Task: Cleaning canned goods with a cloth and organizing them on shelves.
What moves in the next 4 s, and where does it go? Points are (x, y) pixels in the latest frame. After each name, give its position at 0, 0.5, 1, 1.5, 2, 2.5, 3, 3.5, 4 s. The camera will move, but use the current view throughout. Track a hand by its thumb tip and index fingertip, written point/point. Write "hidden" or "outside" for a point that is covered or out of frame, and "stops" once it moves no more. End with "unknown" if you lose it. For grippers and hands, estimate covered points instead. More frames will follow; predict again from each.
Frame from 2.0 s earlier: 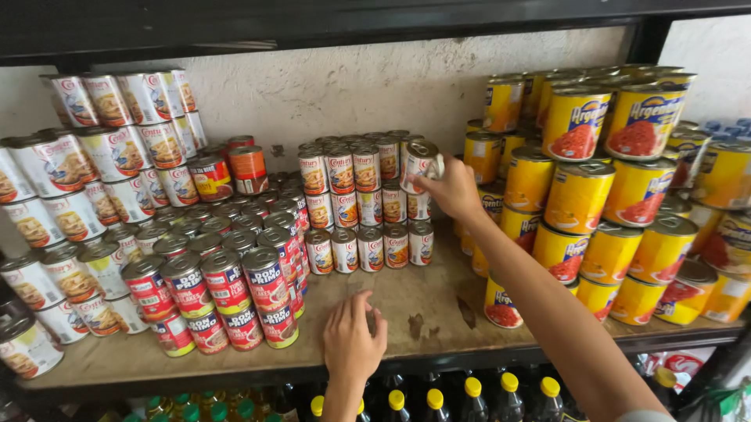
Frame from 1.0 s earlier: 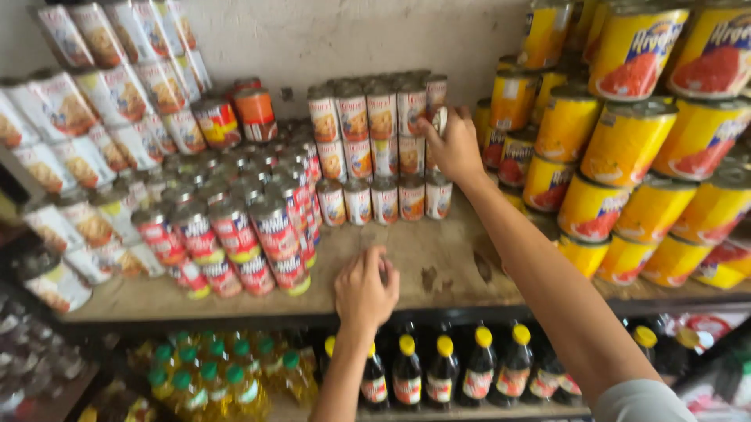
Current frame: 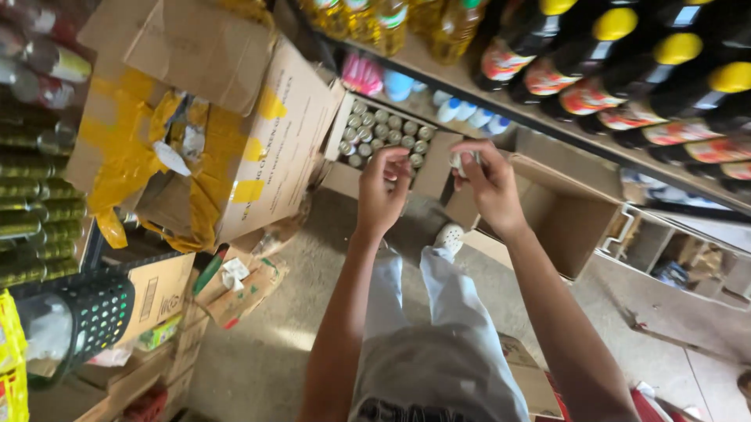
small white cloth: (462, 162) (461, 162) (456, 177) (497, 118) (637, 161) (670, 229) (645, 234) (743, 226) outside
white Century tuna can: hidden hidden (402, 166) (448, 123) (585, 185) (668, 169) outside outside (750, 234)
left hand: (407, 168)/(406, 153) (408, 161)/(405, 157) (417, 179)/(409, 165) (436, 114)/(445, 82) (575, 148)/(643, 136) (647, 145)/(703, 104) outside outside outside
right hand: (466, 156)/(451, 150) (461, 162)/(459, 155) (457, 178)/(455, 174) (501, 132)/(479, 132) (557, 309)/(609, 161) (563, 347)/(628, 251) (574, 334)/(618, 246) (610, 325)/(687, 220) (694, 345)/outside

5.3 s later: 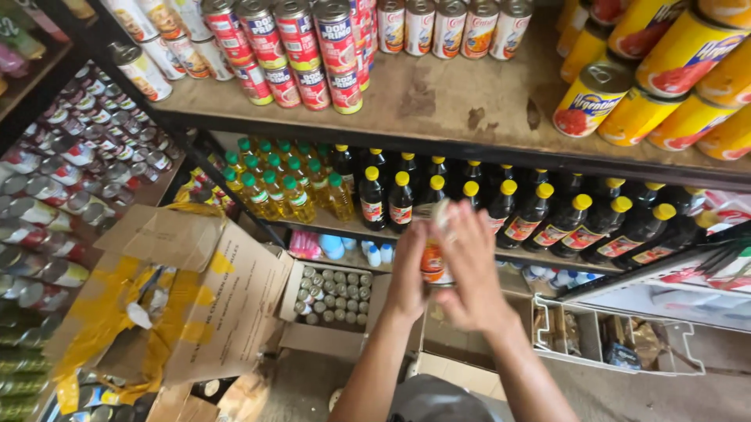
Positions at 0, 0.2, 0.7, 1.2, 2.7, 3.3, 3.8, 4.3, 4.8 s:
small white cloth: (441, 218) (422, 255) (450, 225) (445, 199) (425, 219) (425, 224) (443, 234) (438, 222) (471, 221)
white Century tuna can: (434, 252) (425, 219) (450, 219) (436, 234) (431, 218) (441, 196) (440, 207) (442, 213) (445, 247)
left hand: (425, 222)/(444, 222) (409, 213)/(417, 208) (436, 203)/(443, 208) (425, 213)/(443, 205) (421, 197)/(444, 204) (422, 182)/(431, 178) (419, 187)/(453, 182) (427, 198)/(442, 204) (441, 220)/(462, 224)
right hand: (438, 304)/(431, 228) (423, 326)/(416, 268) (444, 301)/(437, 231) (442, 288)/(435, 208) (418, 294)/(413, 231) (423, 292)/(417, 239) (439, 298)/(429, 241) (443, 290)/(436, 229) (453, 300)/(452, 232)

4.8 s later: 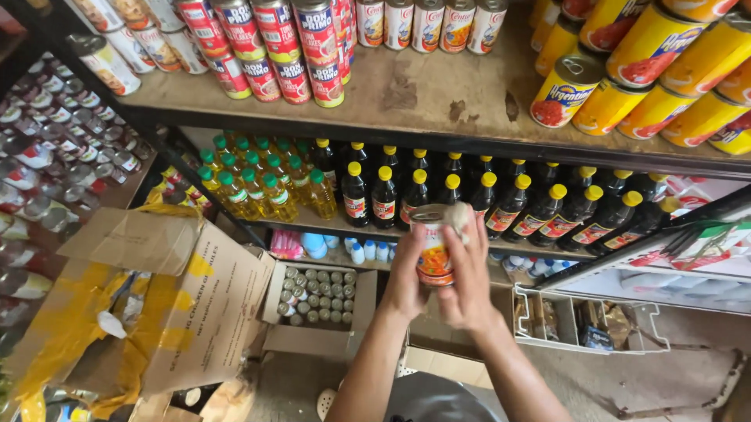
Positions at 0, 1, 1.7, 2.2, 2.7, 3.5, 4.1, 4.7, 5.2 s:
small white cloth: (459, 219) (439, 249) (453, 236) (462, 221) (442, 236) (478, 222) (456, 234) (451, 225) (448, 237)
white Century tuna can: (433, 245) (424, 255) (435, 233) (445, 223) (442, 212) (449, 220) (443, 224) (432, 224) (439, 223)
left hand: (429, 218)/(450, 222) (454, 260)/(437, 227) (449, 233)/(438, 209) (456, 227)/(452, 201) (446, 219)/(447, 187) (458, 219)/(458, 196) (445, 222)/(451, 197) (430, 225)/(434, 199) (439, 226)/(445, 200)
right hand: (442, 298)/(440, 230) (442, 260)/(440, 250) (450, 245)/(456, 241) (464, 218)/(459, 212) (443, 240)/(438, 232) (474, 217)/(477, 214) (452, 235)/(450, 230) (450, 223)/(448, 223) (444, 241)/(442, 237)

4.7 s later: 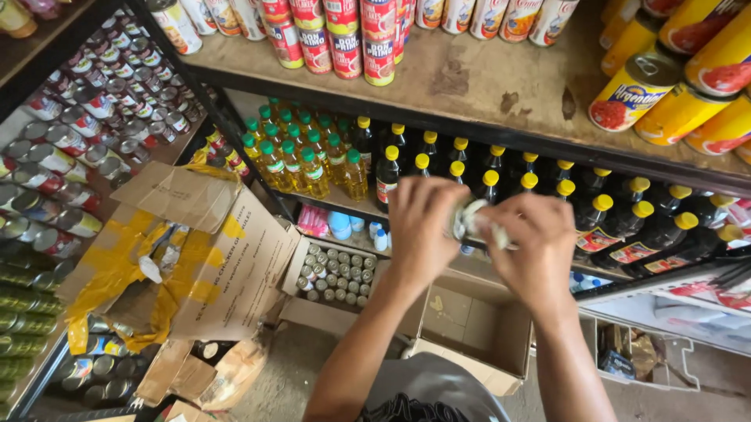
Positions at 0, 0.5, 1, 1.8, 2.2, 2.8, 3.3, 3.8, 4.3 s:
small white cloth: (481, 222) (476, 233) (465, 217) (497, 206) (449, 215) (453, 213) (469, 216) (472, 207) (455, 209)
white Century tuna can: (460, 219) (468, 218) (458, 222) (441, 197) (431, 195) (429, 189) (451, 191) (444, 199) (436, 183)
left hand: (458, 220)/(466, 194) (467, 222)/(478, 196) (458, 224)/(470, 200) (425, 169)/(440, 172) (426, 171)/(436, 174) (421, 165)/(434, 172) (446, 167)/(462, 176) (435, 178)/(451, 183) (429, 155)/(448, 163)
right hand: (480, 220)/(478, 219) (472, 237)/(470, 233) (479, 221)/(472, 221) (503, 218)/(498, 212) (460, 229)/(446, 224) (456, 223)/(451, 223) (470, 221)/(459, 228) (491, 214)/(474, 219) (471, 216)/(465, 225)

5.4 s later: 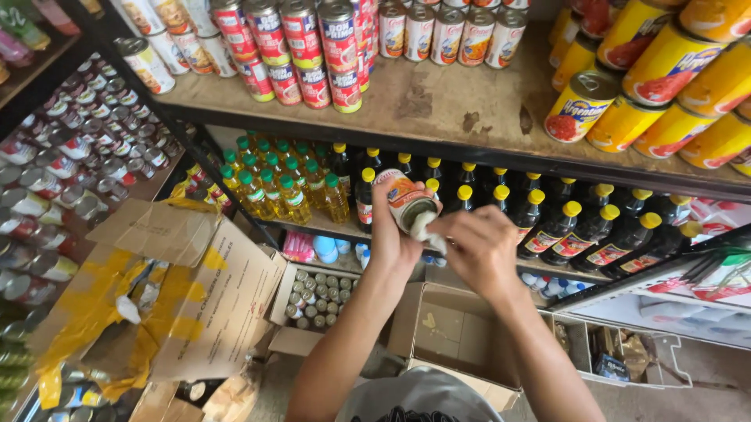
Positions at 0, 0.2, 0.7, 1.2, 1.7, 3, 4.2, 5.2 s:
small white cloth: (426, 229) (493, 191) (513, 123) outside outside (345, 257) (354, 301) (355, 217)
white Century tuna can: (405, 200) (428, 179) (490, 114) outside outside hidden hidden hidden
white Century tuna can: hidden hidden hidden hidden hidden hidden (303, 311) (356, 231)
left hand: (397, 177)/(413, 183) (434, 164)/(416, 153) (459, 86)/(460, 82) (435, 116)/(428, 123) (433, 113)/(426, 125) (320, 275)/(315, 263) (313, 315)/(295, 305) (349, 201)/(367, 188)
right hand: (438, 232)/(434, 237) (499, 202)/(490, 179) (474, 125)/(504, 115) outside outside (347, 260)/(341, 250) (356, 301)/(353, 296) (344, 269)/(352, 206)

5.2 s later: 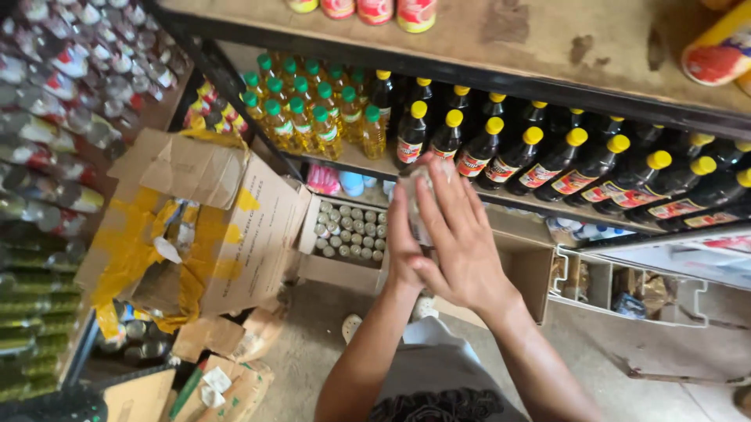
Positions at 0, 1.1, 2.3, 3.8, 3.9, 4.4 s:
small white cloth: (422, 199) (588, 170) (539, 243) (543, 222) (548, 226) (537, 229)
white Century tuna can: (417, 209) (549, 199) (528, 195) (529, 216) (532, 223) (523, 209)
left hand: (411, 173)/(430, 149) (545, 171)/(559, 141) (542, 185)/(540, 154) (530, 203)/(551, 186) (532, 194)/(548, 197) (515, 198)/(530, 184)
right hand: (409, 267)/(417, 182) (546, 272)/(589, 155) (524, 317)/(542, 228) (530, 288)/(545, 209) (552, 289)/(561, 199) (540, 285)/(555, 198)

